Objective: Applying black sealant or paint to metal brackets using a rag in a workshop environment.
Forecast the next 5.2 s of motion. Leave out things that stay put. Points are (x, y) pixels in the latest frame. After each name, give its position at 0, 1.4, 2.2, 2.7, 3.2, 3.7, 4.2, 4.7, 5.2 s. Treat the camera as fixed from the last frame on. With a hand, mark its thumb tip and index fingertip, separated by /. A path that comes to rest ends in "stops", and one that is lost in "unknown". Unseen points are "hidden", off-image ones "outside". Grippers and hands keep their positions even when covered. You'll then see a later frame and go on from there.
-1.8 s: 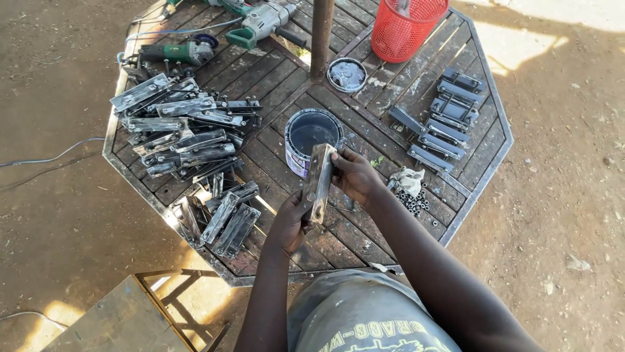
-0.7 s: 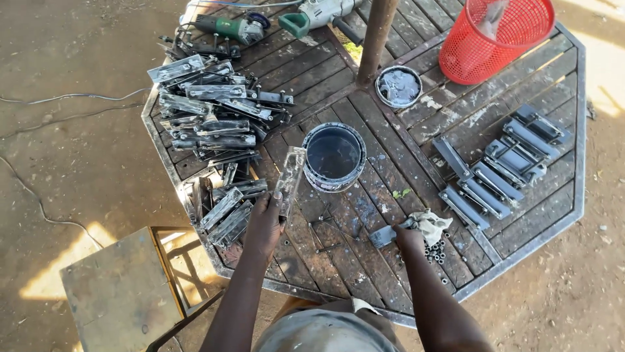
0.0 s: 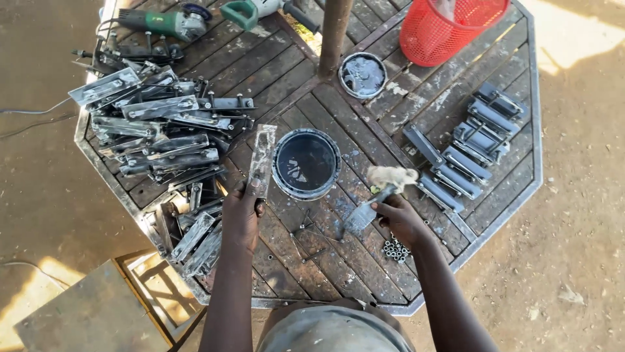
metal angle bracket: (261, 164) (250, 174) (287, 169) (296, 168) (298, 167) (301, 165) (309, 157) (309, 166) (307, 167)
paintbrush with rag on its handle: (379, 197) (351, 167) (354, 144) (389, 131) (395, 130) (388, 144) (356, 158) (361, 151) (398, 143)
left hand: (256, 182)/(257, 188) (243, 196)/(250, 196) (264, 187)/(272, 192) (264, 186)/(272, 191) (266, 182)/(274, 185) (267, 186)/(274, 188) (272, 180)/(281, 181) (278, 181)/(289, 187) (273, 184)/(282, 187)
right hand: (370, 205)/(372, 205) (331, 168)/(332, 176) (359, 135)/(350, 139) (383, 119)/(380, 125) (380, 127)/(387, 122) (381, 140)/(381, 138) (347, 151)/(343, 151) (353, 142)/(347, 151) (396, 133)/(388, 134)

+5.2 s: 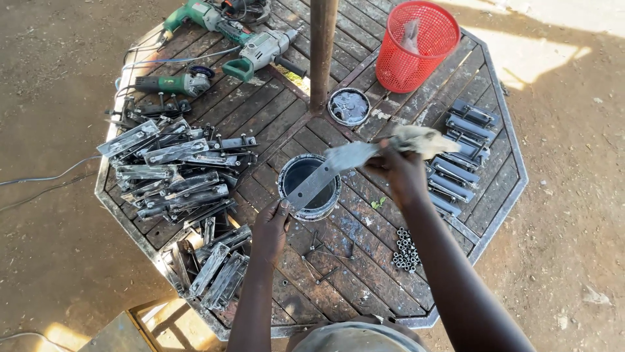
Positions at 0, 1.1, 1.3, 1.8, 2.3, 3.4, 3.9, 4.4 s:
metal angle bracket: (311, 186) (318, 174) (318, 181) (319, 174) (320, 163) (351, 173) (335, 167) (332, 164)
paintbrush with rag on its handle: (387, 150) (368, 190) (378, 185) (380, 189) (386, 211) (424, 171) (421, 164) (432, 173)
left hand: (283, 203)/(292, 206) (298, 202)/(295, 213) (293, 210)/(288, 220) (297, 204)/(297, 214) (303, 196)/(307, 194) (327, 192)/(333, 191) (314, 202)/(320, 194) (311, 203)/(318, 193)
right hand: (384, 141)/(378, 144) (351, 192)/(355, 188) (360, 189)/(358, 181) (377, 175)/(381, 163) (361, 192)/(356, 187) (429, 168)/(425, 156) (435, 165)/(424, 157) (422, 166)/(415, 174)

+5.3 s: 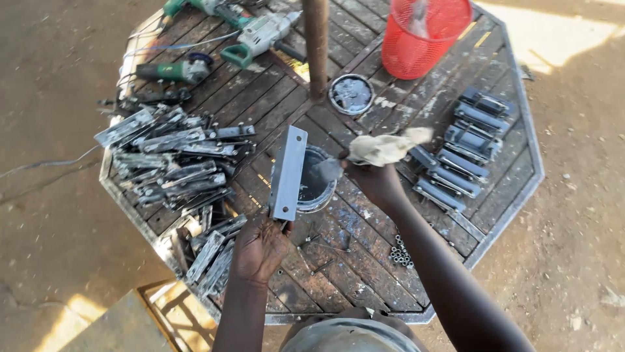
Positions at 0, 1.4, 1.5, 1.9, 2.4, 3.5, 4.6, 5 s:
metal angle bracket: (288, 173) (309, 169) (312, 165) (319, 172) (312, 178) (320, 183) (317, 196) (285, 185)
paintbrush with rag on its handle: (366, 156) (381, 131) (366, 153) (398, 114) (403, 116) (420, 127) (423, 145) (409, 155)
left hand: (266, 210)/(275, 202) (288, 196)/(292, 190) (290, 193)/(294, 188) (297, 194)/(304, 193) (284, 202)/(293, 197) (304, 208)/(305, 219) (284, 220)/(285, 224) (265, 215)/(266, 219)
right hand: (340, 161)/(343, 152) (378, 128)/(373, 129) (367, 149)/(362, 138) (399, 110)/(392, 111) (404, 111)/(396, 113) (411, 123)/(405, 123) (415, 137)/(411, 144) (404, 147)/(398, 152)

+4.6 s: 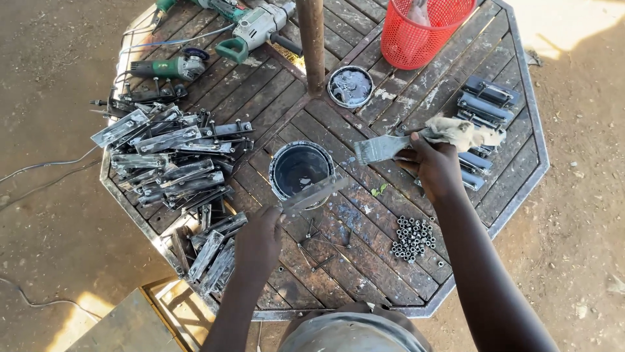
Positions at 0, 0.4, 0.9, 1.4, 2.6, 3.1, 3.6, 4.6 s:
metal angle bracket: (313, 195) (280, 185) (245, 214) (229, 229) (285, 180) (292, 182) (230, 200) (279, 167)
paintbrush with rag on its handle: (420, 141) (405, 152) (418, 158) (410, 168) (353, 156) (408, 144) (301, 151) (309, 162)
left hand: (280, 220)/(281, 224) (260, 215)/(261, 220) (236, 224)/(240, 214) (205, 249)/(206, 257) (260, 199)/(269, 205) (262, 200)/(271, 207) (214, 225)/(227, 230) (260, 188)/(273, 193)
right hand: (412, 133)/(408, 140) (400, 144)/(395, 149) (413, 152)/(407, 156) (401, 164)/(398, 168) (342, 147)/(342, 153) (382, 136)/(382, 147) (290, 160)/(297, 160) (293, 169)/(297, 154)

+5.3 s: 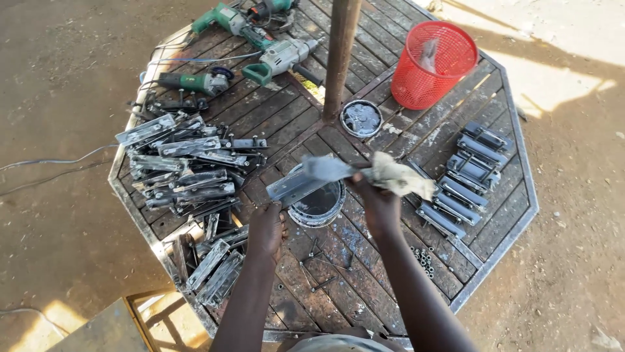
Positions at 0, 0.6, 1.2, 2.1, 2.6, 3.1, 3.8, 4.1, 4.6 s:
metal angle bracket: (298, 184) (314, 184) (321, 184) (329, 181) (327, 182) (323, 185) (324, 181) (308, 183) (279, 211)
paintbrush with rag on its handle: (367, 173) (421, 161) (416, 163) (421, 173) (394, 178) (406, 174) (374, 184) (443, 180) (404, 256)
left hand: (279, 204)/(283, 207) (286, 205)/(293, 208) (291, 202)/(293, 205) (301, 198)/(309, 203) (297, 194)/(301, 195) (291, 196)/(297, 199) (298, 197)/(309, 203) (275, 204)/(283, 209) (258, 241)/(264, 246)
right hand: (353, 171)/(358, 159) (401, 159)/(409, 153) (384, 167)/(387, 157) (390, 169)/(398, 157) (378, 170)/(375, 169) (384, 170)/(385, 170) (350, 188)/(356, 173) (424, 173)/(425, 172) (363, 262)/(363, 262)

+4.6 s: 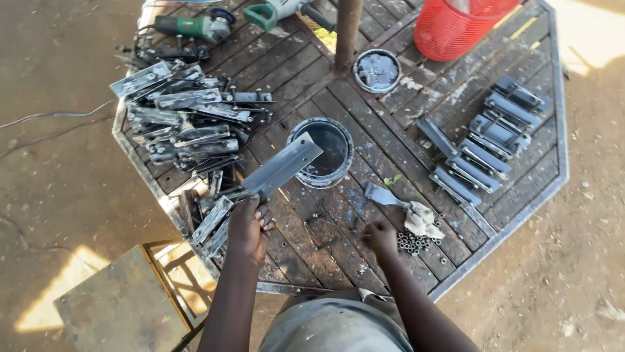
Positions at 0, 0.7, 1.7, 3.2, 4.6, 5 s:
metal angle bracket: (281, 167) (263, 184) (278, 162) (306, 164) (300, 218) (298, 221)
thin metal plate with two bolts: (337, 231) (311, 233) (310, 195) (300, 201) (271, 254) (289, 253)
left hand: (258, 197)/(265, 203) (265, 225)/(265, 229) (302, 209)/(294, 216) (322, 213)/(315, 221) (300, 229)/(305, 238) (288, 222)/(285, 233)
right hand: (369, 224)/(370, 225) (325, 242)/(325, 239) (338, 181)/(326, 176) (350, 190)/(350, 165) (308, 217)/(293, 213) (315, 234)/(325, 230)

